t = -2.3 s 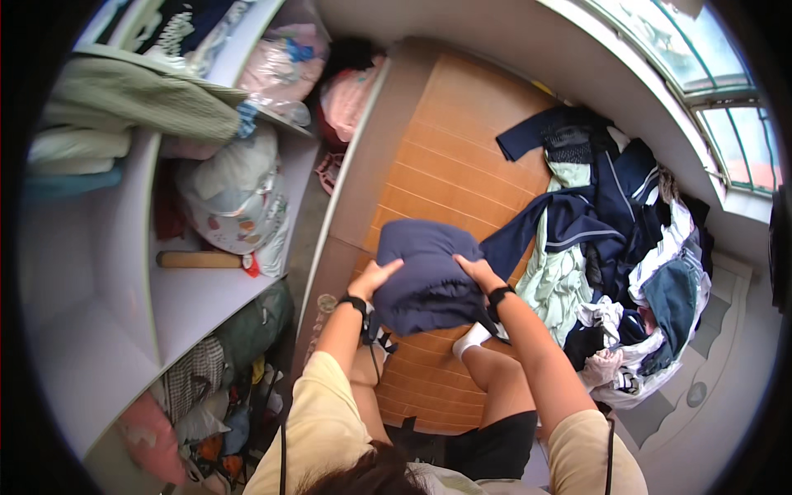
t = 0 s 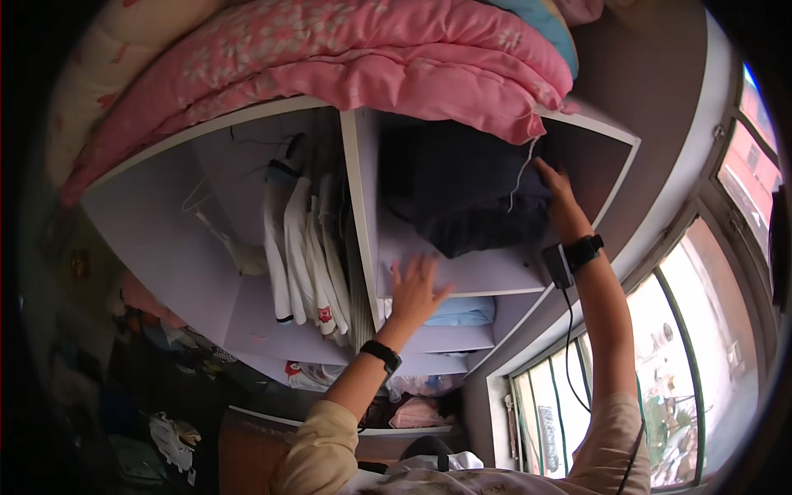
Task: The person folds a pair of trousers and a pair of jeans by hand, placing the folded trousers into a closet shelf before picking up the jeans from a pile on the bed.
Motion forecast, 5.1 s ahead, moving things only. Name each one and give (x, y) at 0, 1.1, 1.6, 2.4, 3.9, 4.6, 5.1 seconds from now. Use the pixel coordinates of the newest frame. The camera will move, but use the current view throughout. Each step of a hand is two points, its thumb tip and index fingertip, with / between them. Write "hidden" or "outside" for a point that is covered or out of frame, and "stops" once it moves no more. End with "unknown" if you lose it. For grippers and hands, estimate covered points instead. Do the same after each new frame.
folded dark navy trousers: (464, 186) (433, 164) (430, 170) (432, 166) (456, 182) stops
left hand: (445, 282)/(428, 255) (447, 308)/(457, 267) unknown
right hand: (532, 159)/(546, 162) (475, 135)/(482, 131) (421, 128)/(419, 117) (423, 179)/(405, 135) outside outside outside

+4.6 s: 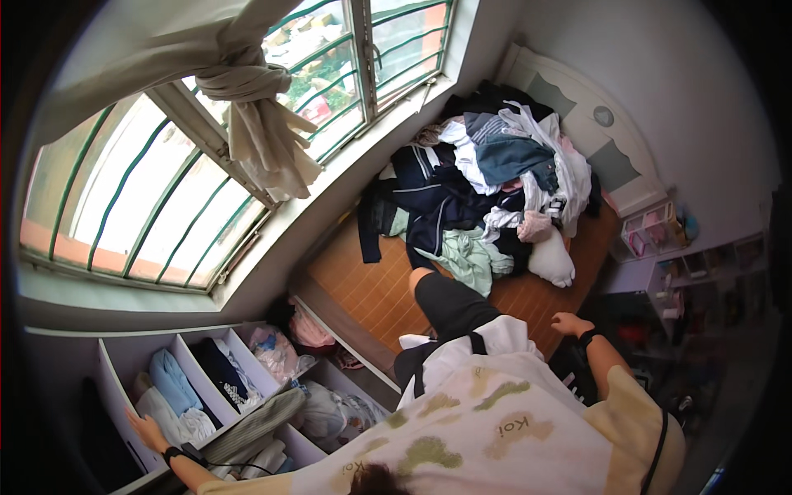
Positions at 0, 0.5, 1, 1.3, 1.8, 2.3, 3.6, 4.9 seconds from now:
navy trousers with grey side stripe: hidden hidden (447, 148) (447, 148) (445, 175) (485, 205) (575, 463) (603, 411)
left hand: (137, 415)/(123, 407) (356, 367)/(351, 364) (477, 259)/(474, 258) (487, 291)/(484, 291) (506, 294)/(506, 292) (499, 293)/(499, 292) (476, 469)/(463, 463) (538, 446)/(523, 442)
right hand: (549, 326)/(550, 321) (517, 278)/(514, 273) (490, 236)/(490, 236) (462, 194)/(453, 181) (456, 199)/(456, 194) (506, 249)/(510, 247) (527, 390)/(511, 385) (589, 350)/(576, 349)

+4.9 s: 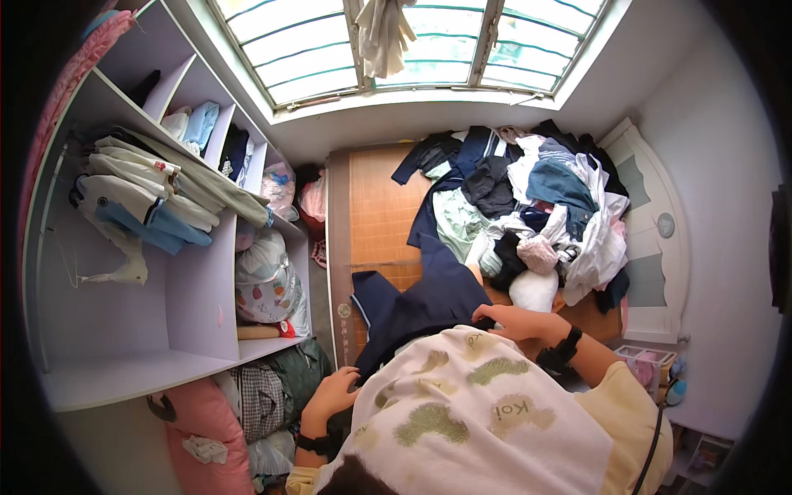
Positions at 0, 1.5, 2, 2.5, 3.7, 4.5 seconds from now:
navy trousers with grey side stripe: (418, 303) (361, 245) (355, 272) (396, 308) (410, 339) (413, 314)
left hand: (364, 390)/(358, 376) (372, 249)/(361, 245) (375, 267)/(353, 257) (390, 318)/(386, 296) (374, 354)/(368, 331) (368, 322)/(362, 300)
right hand: (487, 335)/(476, 320) (380, 251)/(386, 233) (402, 282)/(373, 248) (407, 266)/(418, 255) (473, 314)/(452, 308) (447, 303)/(435, 282)

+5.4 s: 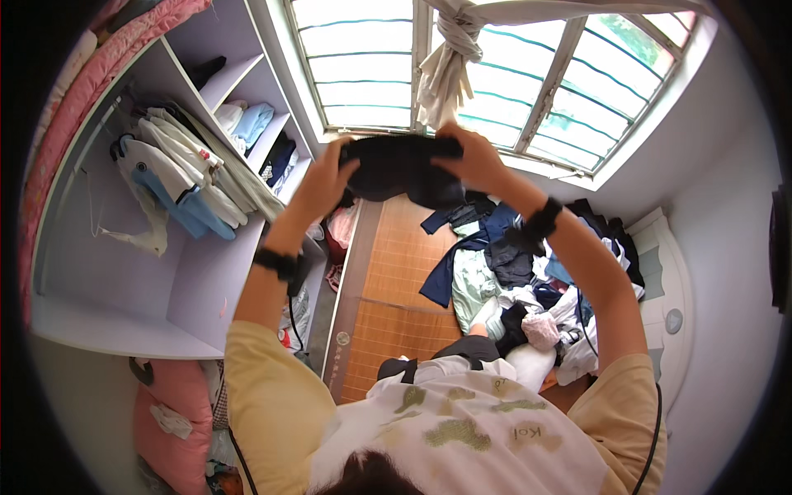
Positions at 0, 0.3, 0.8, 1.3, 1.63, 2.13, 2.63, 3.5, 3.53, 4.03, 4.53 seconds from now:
navy trousers with grey side stripe: (402, 170) (401, 241) (408, 317) (402, 325) (400, 223) (403, 149) (401, 264) (399, 192) (410, 180) (475, 171) (425, 250)
left hand: (356, 165)/(349, 141) (369, 289)/(375, 273) (394, 385)/(397, 377) (393, 355)/(393, 340) (353, 157)/(339, 135) (330, 99)/(324, 73) (356, 158)/(350, 129) (359, 307)/(354, 293) (361, 306)/(356, 295) (377, 321)/(371, 310) (360, 400)/(357, 397)
right hand: (439, 164)/(442, 140) (437, 286)/(430, 276) (434, 385)/(433, 376) (430, 348)/(430, 338) (427, 165)/(442, 144) (433, 112)/(451, 64) (383, 209)/(386, 141) (379, 155)/(333, 79) (390, 137)/(338, 52) outside (478, 149)/(473, 138)

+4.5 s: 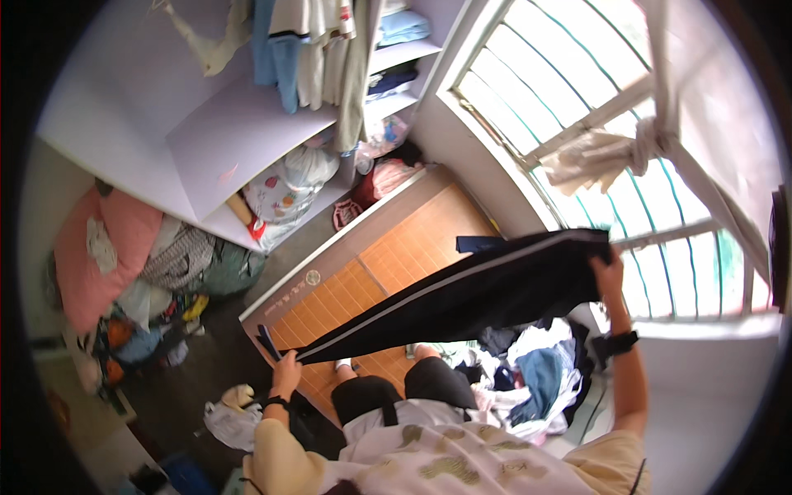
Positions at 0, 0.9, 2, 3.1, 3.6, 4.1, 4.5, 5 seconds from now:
navy trousers with grey side stripe: (476, 295) (378, 275) (359, 289) (354, 291) (357, 291) stops
left hand: (297, 361)/(295, 356) (309, 317)/(296, 305) (304, 343)/(301, 342) (267, 330)/(265, 333) (283, 345)/(283, 344) (278, 344)/(274, 348) (272, 344)/(270, 347) (258, 333)/(257, 334)
right hand: (591, 259)/(595, 244) (437, 231)/(442, 219) (383, 281)/(379, 271) (382, 281)/(376, 276) (387, 317)/(375, 308) (397, 308)/(382, 299) (401, 301)/(385, 297) (388, 274)/(376, 264)

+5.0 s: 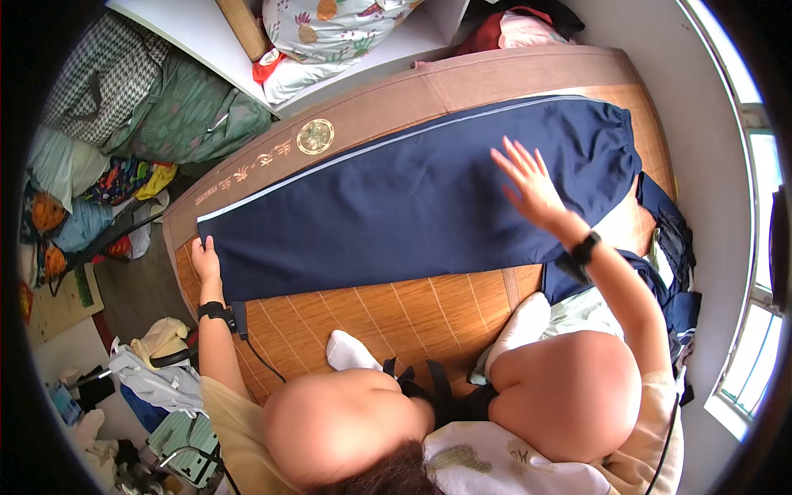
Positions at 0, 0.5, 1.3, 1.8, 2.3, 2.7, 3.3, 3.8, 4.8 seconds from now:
navy trousers with grey side stripe: (427, 202) (416, 206) (415, 205) (424, 196) (479, 176) (484, 183) (478, 190) (473, 192) (452, 211)
left hand: (207, 235)/(206, 236) (211, 237)/(209, 239) (213, 256)/(207, 262) (214, 265)/(211, 275) (429, 226)/(426, 201) (391, 253)/(386, 219) (346, 228)/(325, 209) (326, 232)/(324, 236) (341, 236)/(306, 205)
right hand: (509, 188)/(494, 152) (472, 120)/(472, 114) (453, 165)/(452, 134) (439, 205)/(437, 175) (414, 199)/(411, 192) (451, 197)/(455, 187) (484, 164)/(496, 131) (461, 192)/(476, 193) (574, 172)/(578, 166)

